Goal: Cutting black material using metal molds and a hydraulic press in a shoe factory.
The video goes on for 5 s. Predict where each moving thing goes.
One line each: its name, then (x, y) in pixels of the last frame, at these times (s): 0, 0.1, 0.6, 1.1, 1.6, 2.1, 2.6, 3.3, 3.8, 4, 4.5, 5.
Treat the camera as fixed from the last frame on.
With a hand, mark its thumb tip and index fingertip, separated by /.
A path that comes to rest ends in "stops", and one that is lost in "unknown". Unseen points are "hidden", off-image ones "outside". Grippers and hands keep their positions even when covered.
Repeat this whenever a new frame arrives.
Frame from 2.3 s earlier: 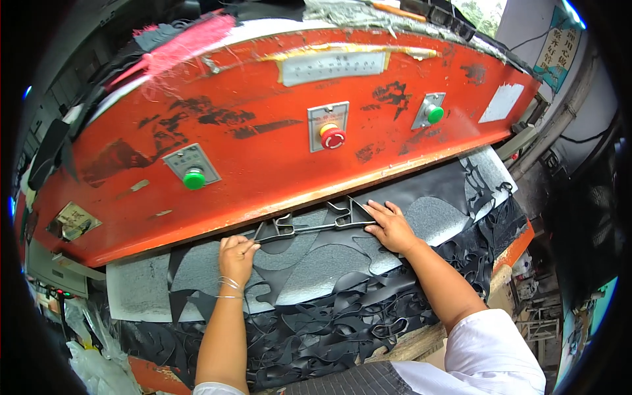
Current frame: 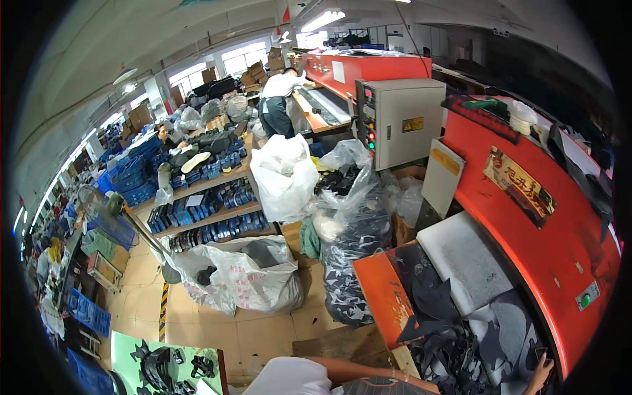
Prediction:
large curved metal cutting die: (540, 355) (540, 350) (536, 357) (531, 367) (473, 358) (482, 370) (488, 372) outside hidden hidden hidden hidden
left hand: (427, 390)/(425, 391) (413, 385)/(414, 387) (392, 385)/(402, 390) (444, 356)/(454, 366) (466, 356)/(469, 370) (461, 388)/(471, 381) (455, 346)/(457, 372) (438, 322)/(445, 303) outside outside outside outside
right hand: (548, 357)/(555, 358) (542, 352)/(550, 355) (542, 355)/(548, 362) outside/(522, 385) outside/(458, 384) outside/(473, 383) outside/(455, 391) unknown

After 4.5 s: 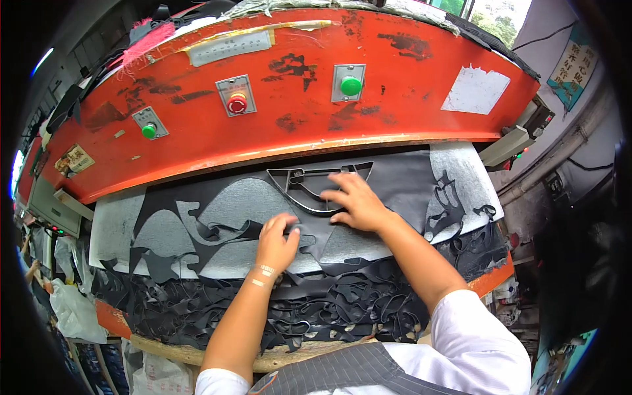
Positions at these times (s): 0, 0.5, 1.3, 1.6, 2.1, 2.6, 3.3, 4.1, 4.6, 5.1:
large curved metal cutting die: (318, 186) (321, 189) hidden hidden hidden (325, 189) (305, 229) (403, 289) (372, 184) (361, 188)
sliding press table with white board and wooden handle: (301, 272) (305, 274) (290, 267) (290, 267) (318, 260) (352, 277) stops
left hand: (295, 235)/(293, 224) (299, 229)/(293, 219) (141, 144)/(143, 158) (225, 248)/(216, 262) (345, 328)/(337, 324) (350, 325)/(352, 323) (276, 268)/(297, 249) (351, 292)/(371, 293) (224, 303)/(217, 303) (295, 219)/(289, 204)
right hand: (336, 218)/(329, 194) (346, 214)/(354, 195) (363, 115)/(379, 107) (361, 234)/(371, 223) (368, 333)/(363, 318) (334, 231)/(325, 191) (325, 273)/(316, 233) (398, 293)/(395, 285) (403, 182)/(410, 186) (380, 183)/(388, 183)

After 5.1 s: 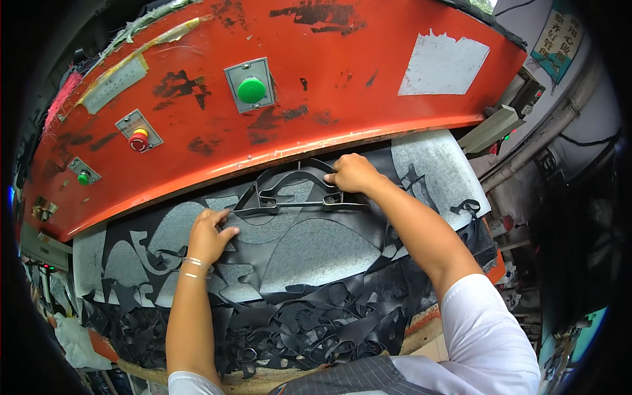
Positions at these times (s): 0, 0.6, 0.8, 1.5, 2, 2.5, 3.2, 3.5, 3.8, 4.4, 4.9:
large curved metal cutting die: (301, 190) (298, 188) (297, 187) (297, 185) (299, 194) (299, 194) (299, 194) (299, 194) (281, 188) (242, 298) (253, 372)
sliding press table with white board and wooden handle: (291, 291) (291, 291) (291, 291) (291, 291) (262, 289) (238, 332) (286, 294) (292, 288) stops
left hand: (235, 231)/(228, 215) (237, 218)/(233, 212) (237, 220)/(233, 213) (238, 219)/(234, 214) (168, 214)/(173, 209) (73, 260)/(58, 263) (314, 356)/(306, 352) (266, 357)/(261, 353) (209, 339)/(194, 336) (243, 323)/(224, 306) (281, 359)/(247, 305)
right hand: (326, 179)/(337, 177) (343, 210)/(345, 172) (344, 203)/(347, 171) (346, 204)/(349, 171) (419, 256)/(434, 236) (311, 238)/(337, 216) (359, 356)/(375, 329) (358, 289)/(358, 261) (312, 210)/(306, 161) (300, 330)/(277, 281) (296, 389)/(267, 338)

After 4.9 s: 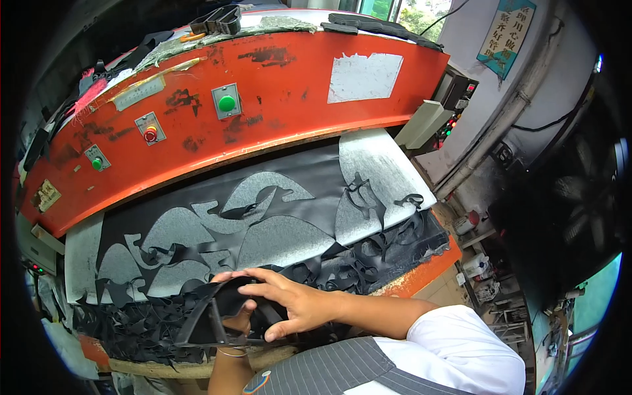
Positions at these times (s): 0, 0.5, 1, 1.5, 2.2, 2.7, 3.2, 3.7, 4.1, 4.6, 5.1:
large curved metal cutting die: (232, 314) (243, 309) (323, 196) (311, 188) (313, 189) (312, 191) (310, 192) (311, 196) (313, 192) (316, 195) hidden
sliding press table with white board and wooden handle: (262, 272) (262, 272) (262, 272) (262, 272) (262, 272) (262, 272) (262, 272) (262, 272) (303, 276) (294, 277) (245, 284)
left hand: (255, 309)/(227, 271) (267, 294)/(254, 281) (227, 327)/(187, 303) (322, 264)/(307, 247) (342, 268)/(329, 254) (345, 274)/(329, 260) (346, 274)/(333, 262) (348, 278)/(334, 269) (343, 270)/(330, 257) (345, 264)/(335, 250) (161, 247)/(141, 241)
right hand: (270, 341)/(243, 290) (271, 305)/(262, 293) (330, 190)/(333, 189) (319, 177)/(321, 175) (335, 206)/(324, 176) (338, 211)/(325, 178) (338, 210)/(325, 177) (338, 210)/(326, 178) (337, 209)/(324, 177) (339, 206)/(325, 175) (304, 223)/(301, 190)

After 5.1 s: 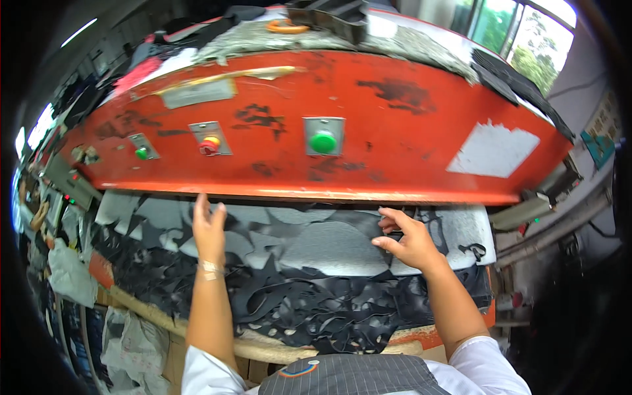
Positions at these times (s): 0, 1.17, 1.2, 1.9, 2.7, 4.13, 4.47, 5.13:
large curved metal cutting die: hidden (402, 236) (402, 236) (395, 238) outside hidden hidden (206, 339)
sliding press table with white board and wooden handle: (291, 276) (285, 288) (284, 290) (95, 332) stops
stack of cut black pieces: hidden hidden hidden (235, 359) (350, 392) (178, 374) outside hidden
left hand: (223, 206)/(205, 193) (308, 350)/(303, 345) (308, 353)/(304, 347) (219, 369)/(218, 363) (345, 384)/(346, 378) (171, 380)/(171, 374) outside (127, 371)/(115, 369)
right hand: (377, 242)/(386, 209) (347, 357)/(353, 342) (348, 360)/(353, 345) (385, 252)/(388, 243) outside unknown

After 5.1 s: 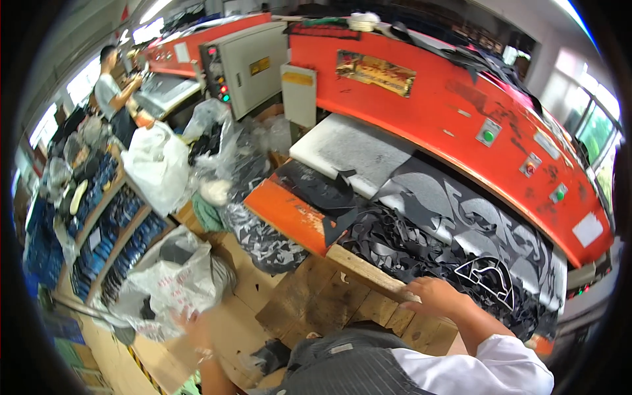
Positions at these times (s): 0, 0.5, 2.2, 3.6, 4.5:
black sheet with cut-outs: (464, 212) (464, 212) (464, 212) (464, 212) (477, 217)
jagged black offcut: (334, 200) (316, 191) (218, 288) hidden hidden
left hand: (204, 318)/(183, 308) (337, 229)/(319, 204) (225, 298)/(216, 295) (211, 341)/(205, 335) (396, 207)/(397, 206)
right hand: (405, 307)/(407, 290) (479, 325)/(497, 296) (491, 283)/(495, 266) (446, 299)/(450, 285) (435, 304)/(434, 289)

